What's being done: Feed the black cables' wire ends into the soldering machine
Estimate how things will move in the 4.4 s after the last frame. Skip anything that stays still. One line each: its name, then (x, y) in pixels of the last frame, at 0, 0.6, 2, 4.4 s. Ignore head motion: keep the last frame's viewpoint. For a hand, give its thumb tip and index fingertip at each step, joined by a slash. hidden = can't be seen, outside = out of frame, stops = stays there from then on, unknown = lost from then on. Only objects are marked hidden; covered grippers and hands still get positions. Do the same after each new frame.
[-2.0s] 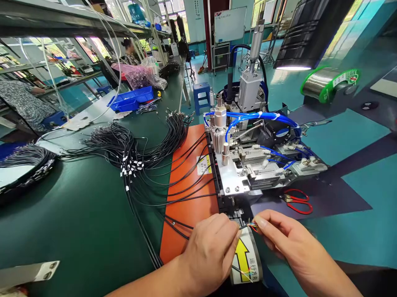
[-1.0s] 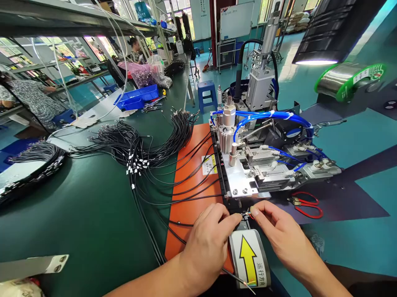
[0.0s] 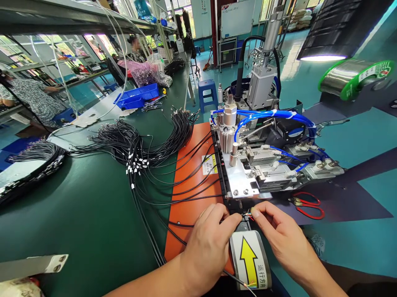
black cable with stripped wire ends: (184, 225) (184, 226) (183, 225) (191, 210)
left hand: (231, 225)/(242, 220) (230, 224)/(240, 219) (231, 227)/(241, 220) (241, 240)/(249, 229)
right hand: (251, 209)/(252, 221) (251, 210)/(252, 222) (253, 218)/(255, 228) unknown

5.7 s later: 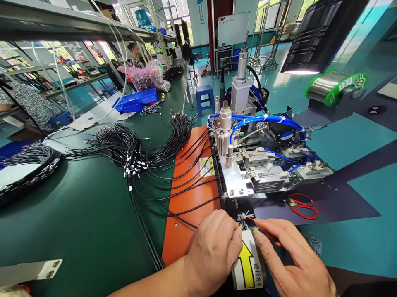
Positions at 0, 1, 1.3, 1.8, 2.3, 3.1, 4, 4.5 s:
left hand: (238, 230)/(237, 239) (241, 238)/(242, 242) (247, 246)/(250, 245) (244, 240)/(250, 241) (244, 241)/(248, 243) (244, 240)/(244, 245) stops
right hand: (261, 238)/(254, 226) (262, 228)/(260, 231) (256, 232)/(263, 249) (266, 232)/(254, 227) (262, 229)/(258, 241) (255, 238)/(250, 235) (261, 224)/(251, 225) (256, 227)/(250, 236)

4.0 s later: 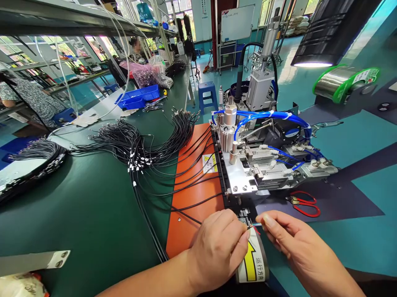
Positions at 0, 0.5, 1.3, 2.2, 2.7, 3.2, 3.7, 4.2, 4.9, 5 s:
left hand: (247, 236)/(248, 239) (245, 235)/(247, 238) (246, 234)/(248, 238) (244, 237)/(246, 240) (237, 228)/(247, 218) (234, 223)/(245, 216) (234, 222)/(244, 216) stops
right hand: (264, 219)/(254, 221) (259, 222)/(252, 231) (261, 221)/(256, 225) (258, 221)/(259, 237) (255, 209)/(252, 220) (252, 207)/(250, 215) (251, 207)/(249, 215) (251, 206)/(250, 215) (252, 206)/(247, 213) (252, 206)/(246, 211)

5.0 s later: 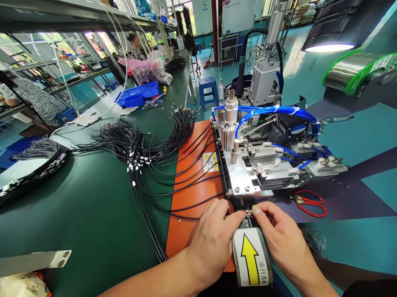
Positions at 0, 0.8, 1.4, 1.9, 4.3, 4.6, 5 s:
black cable with stripped wire ends: (190, 218) (190, 217) (189, 217) (189, 217) (192, 204) stops
left hand: (238, 221)/(245, 217) (235, 223)/(245, 215) (236, 224)/(246, 215) (236, 224)/(246, 215) (252, 255)/(256, 229) (249, 238)/(248, 240) (252, 232)/(253, 231)
right hand: (254, 207)/(248, 211) (254, 208)/(249, 211) (254, 215)/(254, 222) (258, 213)/(253, 209) unknown

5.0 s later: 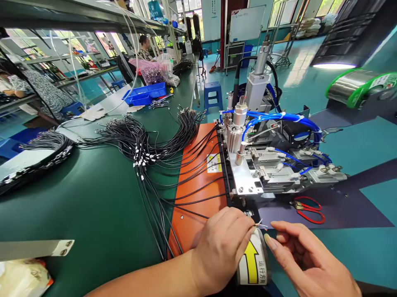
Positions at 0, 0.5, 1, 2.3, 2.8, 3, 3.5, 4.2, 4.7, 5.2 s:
left hand: (253, 230)/(255, 230) (249, 227)/(251, 229) (248, 227)/(250, 228) (249, 229)/(250, 230) (250, 230)/(250, 232) (248, 228)/(250, 227) (237, 221)/(246, 216) (238, 220)/(245, 217) stops
right hand: (273, 240)/(271, 227) (273, 243)/(267, 225) (268, 248)/(260, 226) (261, 227)/(257, 218) (259, 221)/(257, 224) (258, 218)/(253, 224) (255, 209)/(250, 211) (255, 209)/(250, 211) (255, 209)/(250, 213) (254, 208)/(253, 218)

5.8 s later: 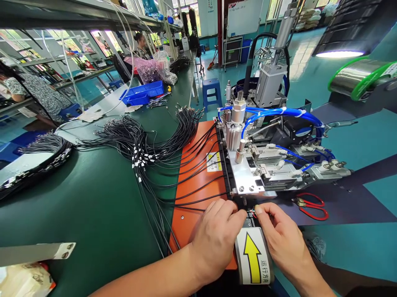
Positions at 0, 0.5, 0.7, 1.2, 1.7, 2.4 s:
right hand: (255, 206)/(254, 218) (256, 209)/(252, 215) (256, 216)/(251, 218) (256, 214)/(257, 223) (259, 213)/(260, 222) (262, 213)/(258, 217)

